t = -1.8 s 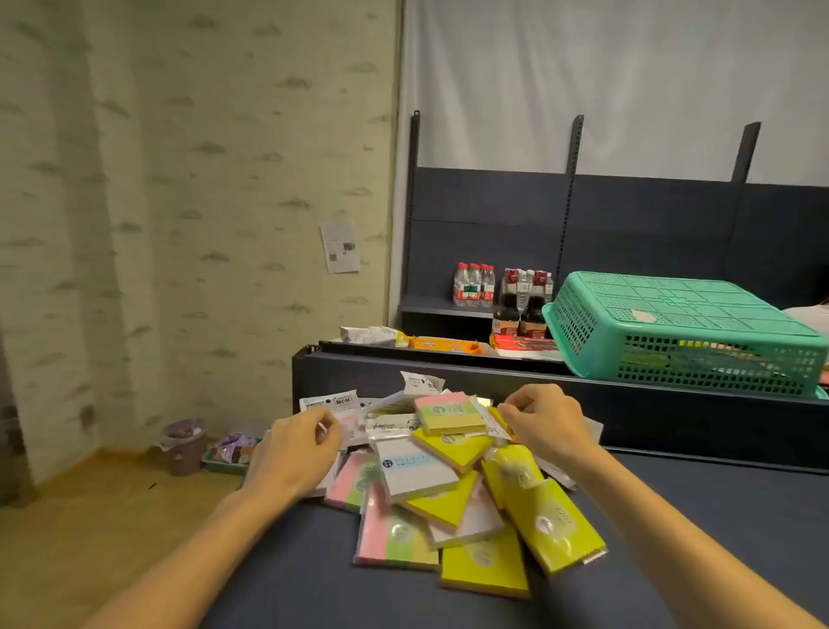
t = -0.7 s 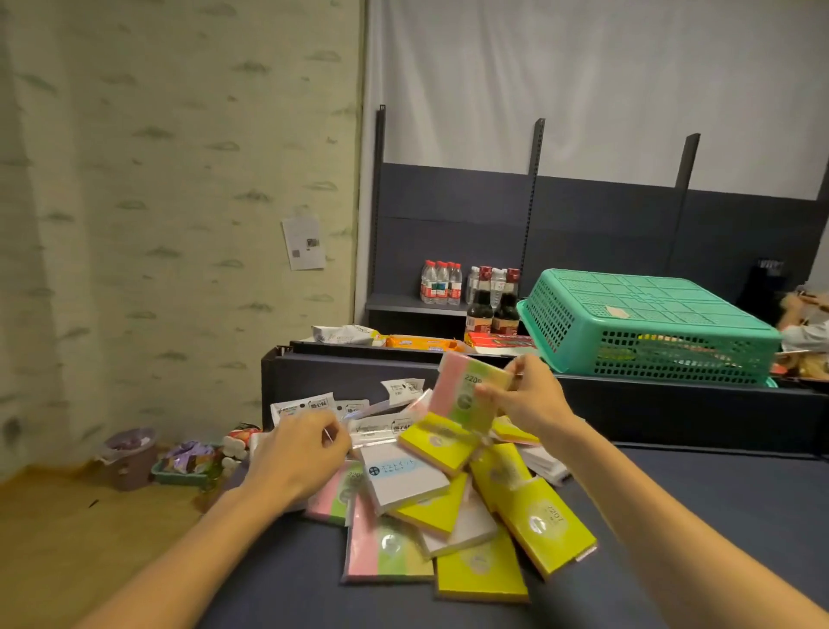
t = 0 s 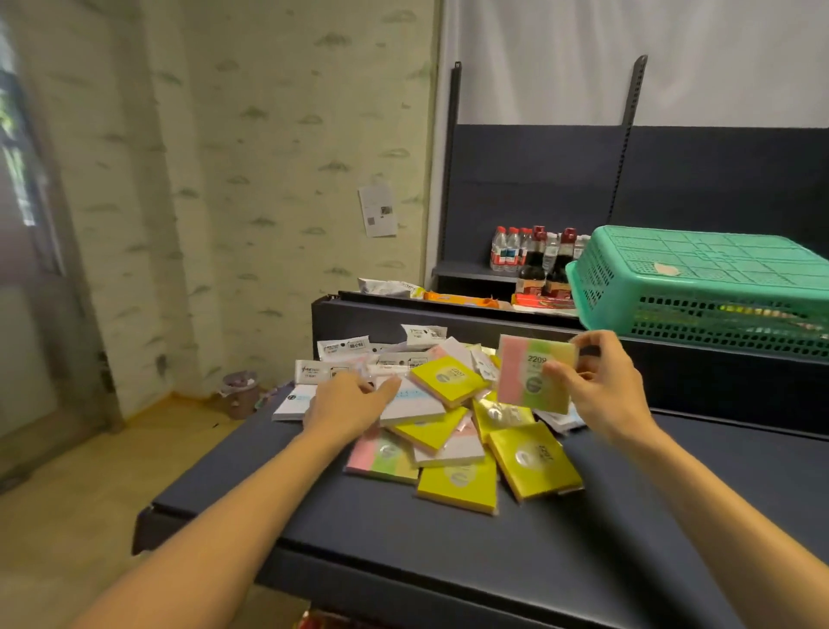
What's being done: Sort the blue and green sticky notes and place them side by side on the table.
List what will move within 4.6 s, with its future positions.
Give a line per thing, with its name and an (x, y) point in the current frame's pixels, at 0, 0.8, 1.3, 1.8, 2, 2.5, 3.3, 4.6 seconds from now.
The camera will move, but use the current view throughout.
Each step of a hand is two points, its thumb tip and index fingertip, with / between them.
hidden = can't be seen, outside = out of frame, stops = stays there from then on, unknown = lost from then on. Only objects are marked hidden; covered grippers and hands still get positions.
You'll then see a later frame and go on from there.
pink and green sticky note pad: (536, 374) (510, 375) (592, 441) outside outside outside outside outside
white and blue sticky note pack: (408, 399) (380, 351) (475, 382) (703, 459) outside outside outside outside
left hand: (396, 376)/(365, 413) (351, 325)/(352, 340) (443, 344)/(447, 362) (662, 415)/(656, 432) (816, 455)/(804, 474) outside outside outside
right hand: (544, 361)/(568, 346) (530, 352)/(536, 335) (630, 414)/(638, 400) outside outside outside outside outside

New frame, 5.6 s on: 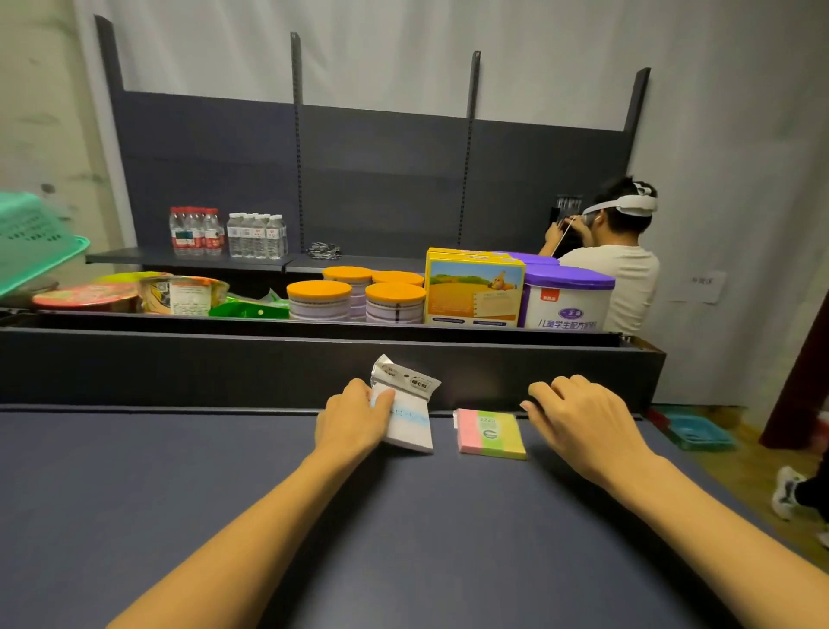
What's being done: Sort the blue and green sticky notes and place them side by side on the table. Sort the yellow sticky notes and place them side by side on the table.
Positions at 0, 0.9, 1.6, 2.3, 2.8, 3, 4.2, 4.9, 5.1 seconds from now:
white and blue sticky note pack: (405, 411) (439, 412) stops
left hand: (388, 385)/(372, 398) (164, 499)/(144, 502) outside outside outside outside outside outside outside
right hand: (529, 412)/(539, 403) (346, 432)/(358, 422) outside outside outside outside outside outside outside

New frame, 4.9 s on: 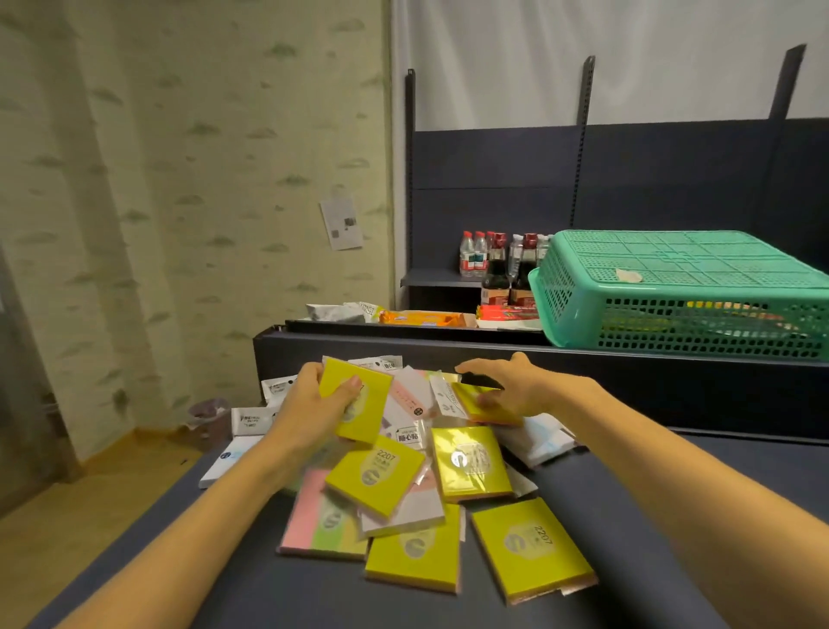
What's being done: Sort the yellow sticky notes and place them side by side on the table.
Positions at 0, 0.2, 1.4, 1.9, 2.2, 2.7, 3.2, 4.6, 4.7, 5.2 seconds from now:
yellow sticky note pad: (355, 399) (352, 396) (384, 401) (528, 450) (728, 548) outside outside outside outside outside
yellow sticky note pad: (482, 402) (484, 404) (513, 428) (703, 513) outside outside outside outside outside outside
left hand: (356, 374)/(346, 376) (353, 370)/(342, 371) (382, 365)/(367, 366) (528, 408)/(486, 395) (722, 498)/(642, 476) outside outside outside outside outside
right hand: (474, 397)/(455, 369) (471, 400)/(453, 373) (504, 408)/(533, 369) (685, 473)/(730, 462) outside outside outside outside outside outside

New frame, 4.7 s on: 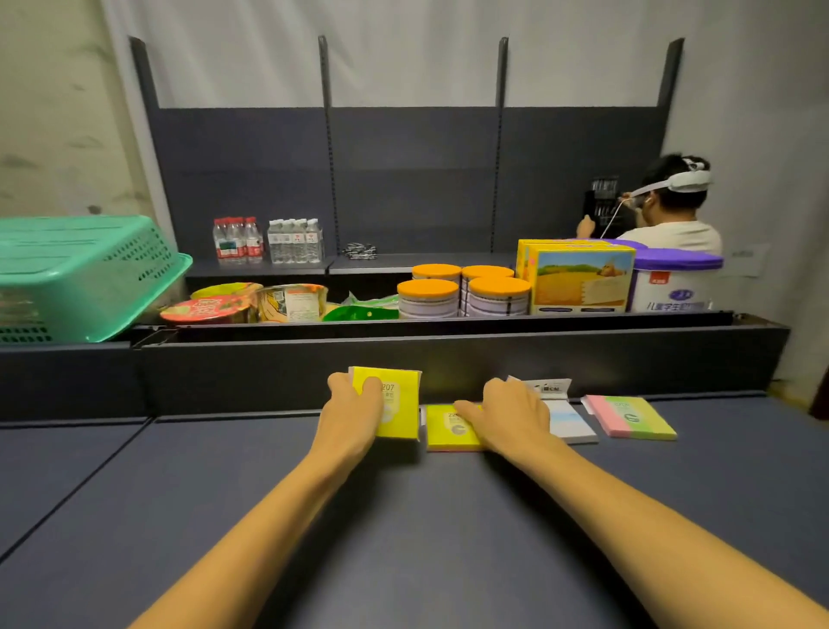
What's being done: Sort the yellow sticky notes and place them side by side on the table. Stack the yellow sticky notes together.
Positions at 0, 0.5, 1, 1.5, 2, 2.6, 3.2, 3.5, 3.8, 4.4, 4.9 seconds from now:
yellow sticky note pad: (387, 402) (434, 398) (459, 420) (461, 425) (461, 425) hidden hidden hidden hidden hidden hidden
yellow sticky note pad: (456, 427) (465, 443) (465, 443) (465, 443) (465, 443) hidden hidden hidden hidden hidden hidden
left hand: (367, 376)/(362, 382) (418, 378)/(407, 383) (442, 403)/(409, 400) (341, 444)/(329, 438) outside unknown
right hand: (459, 395)/(487, 401) (537, 385)/(545, 387) (595, 391)/(600, 392) (494, 411)/(498, 407) outside/(40, 544) outside outside outside outside outside outside

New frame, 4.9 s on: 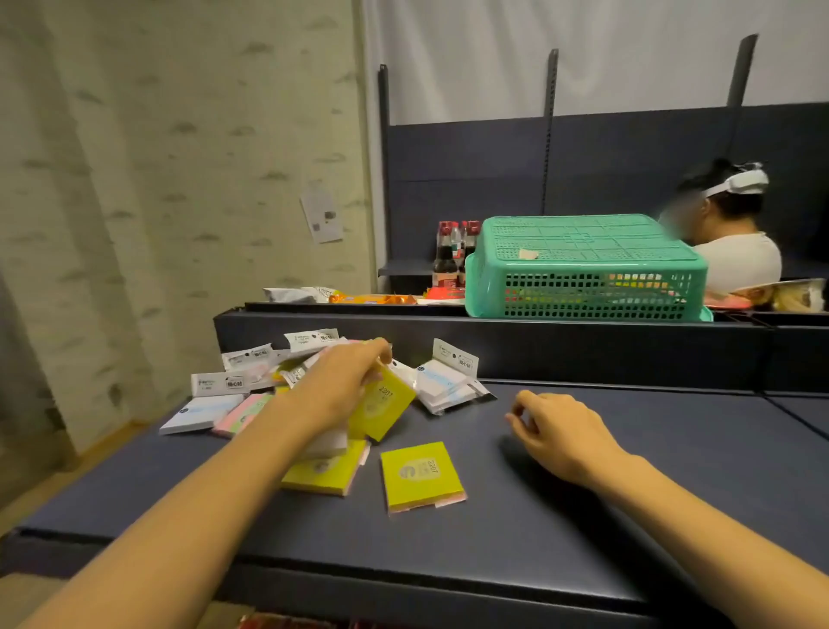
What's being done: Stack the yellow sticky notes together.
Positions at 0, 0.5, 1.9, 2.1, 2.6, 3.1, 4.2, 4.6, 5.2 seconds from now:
yellow sticky note pad: (381, 402) (365, 382) (313, 398) (312, 401) (323, 399) (316, 393) (431, 423) (663, 490) outside
yellow sticky note pad: (422, 475) (422, 475) (463, 466) (454, 477) (457, 483) (428, 436) (549, 440) (826, 512) outside
left hand: (373, 367)/(389, 354) (342, 357)/(339, 349) (296, 360)/(300, 358) (294, 362)/(299, 361) (304, 359)/(309, 358) (301, 356)/(304, 354) (417, 376)/(417, 381) (600, 425)/(600, 434) outside
right hand: (505, 411)/(514, 410) (468, 413)/(474, 415) (440, 469)/(418, 438) (434, 452)/(450, 426) (423, 485)/(410, 451) (392, 419)/(421, 394) (572, 381)/(580, 422) outside outside

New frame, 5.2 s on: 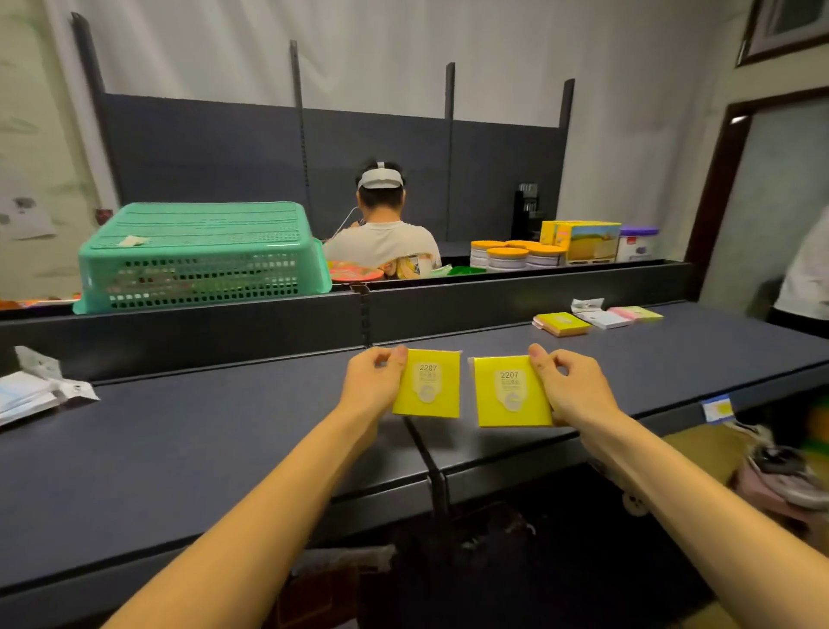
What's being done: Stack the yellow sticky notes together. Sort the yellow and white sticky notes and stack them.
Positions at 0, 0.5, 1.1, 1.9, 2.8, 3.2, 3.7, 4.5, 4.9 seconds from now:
yellow sticky note pad: (427, 383) (517, 325) (568, 303) (590, 290) (591, 301) (606, 298) (606, 298) hidden hidden
yellow sticky note pad: (513, 390) (584, 345) (584, 309) (581, 319) (581, 319) (581, 319) hidden hidden hidden
left hand: (401, 344)/(404, 356) (489, 301)/(491, 312) (519, 292)/(516, 303) (536, 280)/(534, 293) (550, 294)/(543, 296) (547, 293)/(535, 295) (518, 341)/(508, 349) outside outside
right hand: (531, 341)/(529, 371) (587, 311)/(598, 339) (582, 288)/(597, 306) (596, 283)/(601, 300) (619, 284)/(622, 298) (611, 281)/(615, 296) (562, 296)/(558, 302) (324, 475)/(336, 468) (157, 461)/(174, 456)

